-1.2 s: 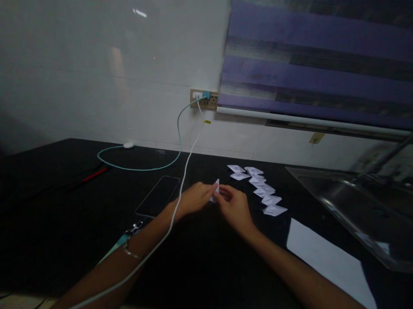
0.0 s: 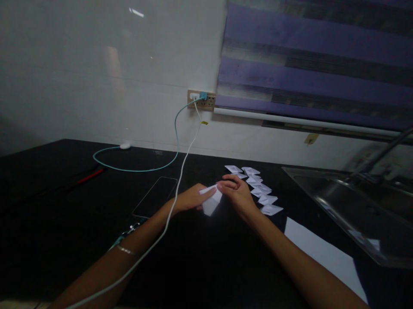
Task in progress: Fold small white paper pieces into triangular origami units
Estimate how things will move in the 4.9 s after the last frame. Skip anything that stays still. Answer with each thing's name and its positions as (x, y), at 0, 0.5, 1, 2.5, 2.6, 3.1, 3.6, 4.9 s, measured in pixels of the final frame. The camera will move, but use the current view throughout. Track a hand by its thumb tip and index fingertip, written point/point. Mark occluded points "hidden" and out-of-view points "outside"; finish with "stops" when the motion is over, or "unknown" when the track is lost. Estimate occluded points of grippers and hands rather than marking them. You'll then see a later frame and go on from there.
folded white origami paper: (211, 200) (209, 183) (212, 187) (212, 193) stops
left hand: (217, 189)/(210, 205) (210, 179)/(208, 192) (216, 187)/(213, 198) (212, 194)/(213, 196) (213, 194)/(213, 196) (211, 189)/(216, 185) (215, 192)/(214, 188) (216, 187)/(216, 187)
right hand: (219, 185)/(223, 178) (209, 194)/(208, 181) (217, 189)/(216, 191) (218, 194)/(216, 195) (217, 195)/(216, 195) (220, 190)/(217, 190) (219, 192)/(213, 189) (218, 190)/(217, 187)

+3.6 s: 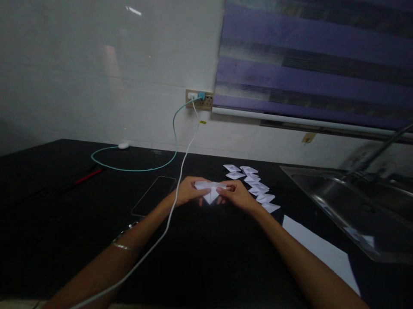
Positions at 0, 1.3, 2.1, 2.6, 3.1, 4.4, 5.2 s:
folded white origami paper: (211, 191) (211, 190) (213, 190) (212, 190) (213, 192) (214, 181) (212, 180)
left hand: (213, 191)/(213, 187) (213, 186)/(214, 186) (216, 194)/(216, 199) (217, 193)/(214, 201) (216, 192)/(213, 204) (210, 181)/(213, 182) (211, 182)/(213, 185)
right hand: (217, 191)/(211, 188) (216, 189)/(215, 186) (217, 192)/(219, 178) (217, 188)/(214, 186) (216, 191)/(214, 191) (221, 180)/(218, 179) (220, 183)/(219, 183)

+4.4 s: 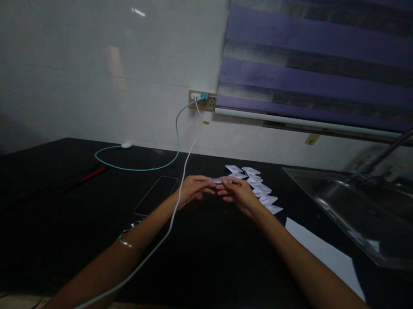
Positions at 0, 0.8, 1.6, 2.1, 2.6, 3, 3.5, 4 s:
folded white origami paper: (216, 181) (215, 180) (216, 178) (216, 178) (211, 179) (210, 182) (213, 199) (217, 195)
left hand: (212, 182)/(215, 182) (213, 182)/(215, 186) (211, 178)/(209, 182) (212, 179)/(212, 178) (217, 184)/(211, 195) (214, 183)/(209, 195) (217, 198)/(205, 205) (221, 197)/(209, 209)
right hand: (223, 181)/(220, 179) (223, 183)/(221, 183) (224, 182)/(223, 182) (224, 181)/(228, 177) (220, 184)/(223, 182) (215, 191)/(218, 185) (215, 191)/(214, 186) (220, 184)/(220, 187)

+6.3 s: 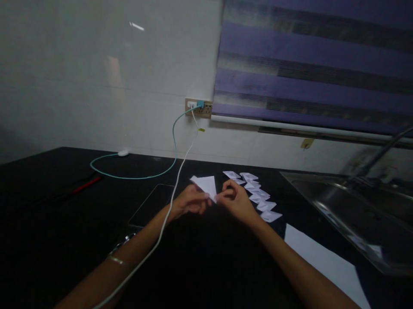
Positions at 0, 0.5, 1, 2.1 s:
right hand: (217, 198)/(222, 192) (223, 187)/(225, 188) (216, 193)/(214, 192) (219, 188)/(215, 191)

